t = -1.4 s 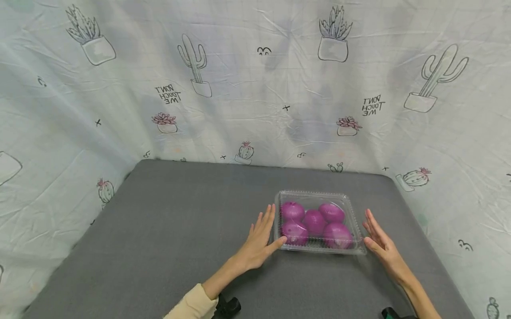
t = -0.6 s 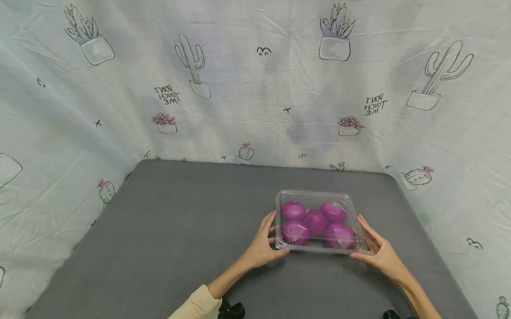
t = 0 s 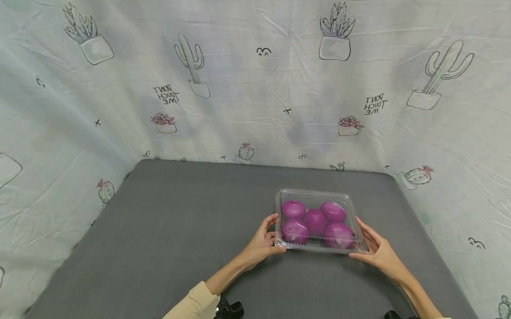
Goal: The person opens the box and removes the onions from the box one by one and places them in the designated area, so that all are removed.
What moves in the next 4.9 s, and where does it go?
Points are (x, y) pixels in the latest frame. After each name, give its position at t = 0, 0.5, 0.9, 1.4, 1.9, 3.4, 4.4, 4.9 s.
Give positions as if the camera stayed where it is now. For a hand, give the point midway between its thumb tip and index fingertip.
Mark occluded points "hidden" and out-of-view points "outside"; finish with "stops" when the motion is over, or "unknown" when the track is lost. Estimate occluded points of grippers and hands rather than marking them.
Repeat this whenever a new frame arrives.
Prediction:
right hand: (354, 239) (355, 237) (354, 240) (355, 241) (359, 246) (356, 253) (358, 247) (358, 252)

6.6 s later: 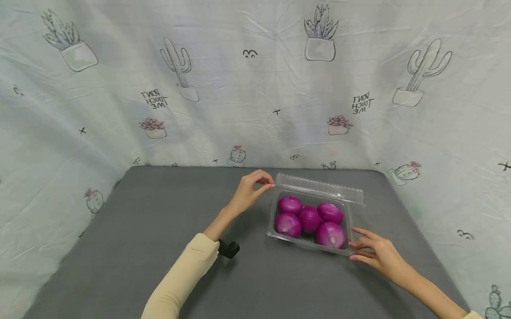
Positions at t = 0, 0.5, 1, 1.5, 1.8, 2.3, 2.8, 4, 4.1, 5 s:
clear plastic clamshell box: (313, 216) (315, 204) (318, 205) (321, 210) (323, 213) stops
purple onion: (290, 206) (290, 206) (290, 206) (290, 206) (290, 206) (290, 206) (290, 206) (305, 213) (304, 213) (304, 203)
left hand: (271, 186) (278, 164) (283, 181) (282, 186) (281, 191) (288, 196) (295, 209) (310, 222) (311, 223) (309, 199)
right hand: (351, 258) (357, 258) (360, 258) (365, 256) (370, 255) (374, 260) stops

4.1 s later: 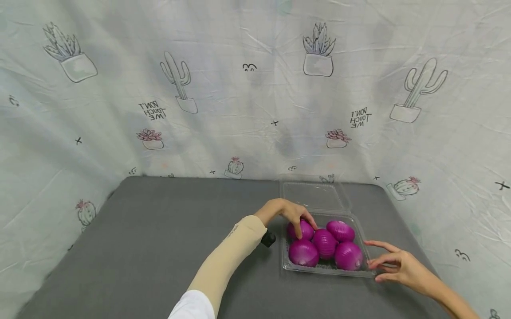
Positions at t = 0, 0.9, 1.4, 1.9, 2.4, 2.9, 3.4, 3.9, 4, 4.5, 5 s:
purple onion: (300, 229) (302, 218) (299, 221) (295, 225) (298, 232) (288, 237) (264, 239) (260, 205) (260, 200) (257, 188) (260, 191)
left hand: (309, 237) (306, 211) (299, 215) (299, 222) (304, 222) (299, 238) (272, 246) (268, 209) (268, 202) (264, 189) (264, 190)

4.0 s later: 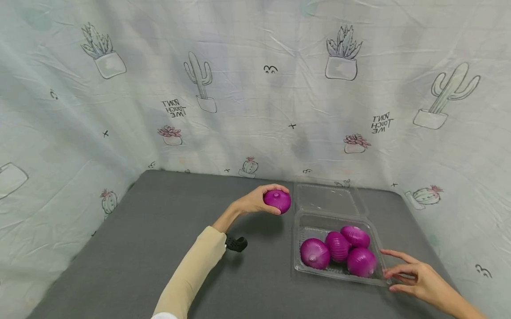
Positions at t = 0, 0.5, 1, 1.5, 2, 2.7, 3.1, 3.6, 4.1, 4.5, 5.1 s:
purple onion: (277, 201) (273, 189) (275, 191) (274, 190) (274, 190) (275, 192) (279, 194) stops
left hand: (283, 203) (279, 190) (278, 191) (274, 191) (273, 190) (274, 191) (275, 193) (270, 190) (270, 193) (270, 202) (283, 218)

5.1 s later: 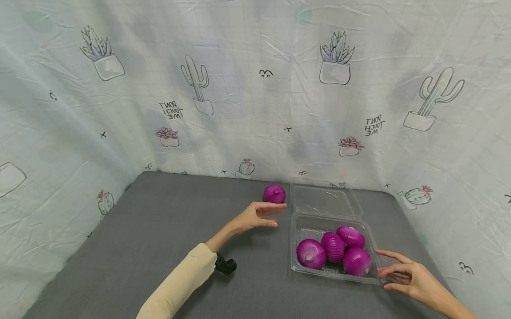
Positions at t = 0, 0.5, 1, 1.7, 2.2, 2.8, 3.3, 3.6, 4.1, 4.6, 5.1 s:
purple onion: (311, 253) (311, 253) (311, 253) (312, 256) (311, 257) (315, 253) (323, 249) (320, 238) (313, 226) (310, 228) (307, 233)
left hand: (279, 217) (302, 233) (314, 241) (316, 259) (315, 263) (318, 255) (323, 249) (320, 237) (316, 228) (307, 230) (305, 237)

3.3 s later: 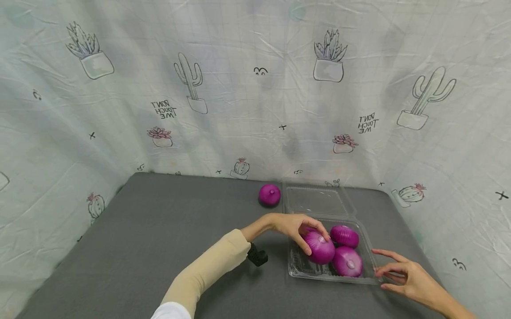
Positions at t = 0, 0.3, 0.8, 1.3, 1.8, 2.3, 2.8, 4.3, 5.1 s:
purple onion: (319, 248) (316, 237) (309, 226) (306, 228) (303, 233) (296, 237) (270, 248) (249, 190) (247, 190)
left hand: (319, 249) (316, 236) (313, 228) (303, 229) (301, 237) (296, 240) (272, 258) (253, 191) (251, 191)

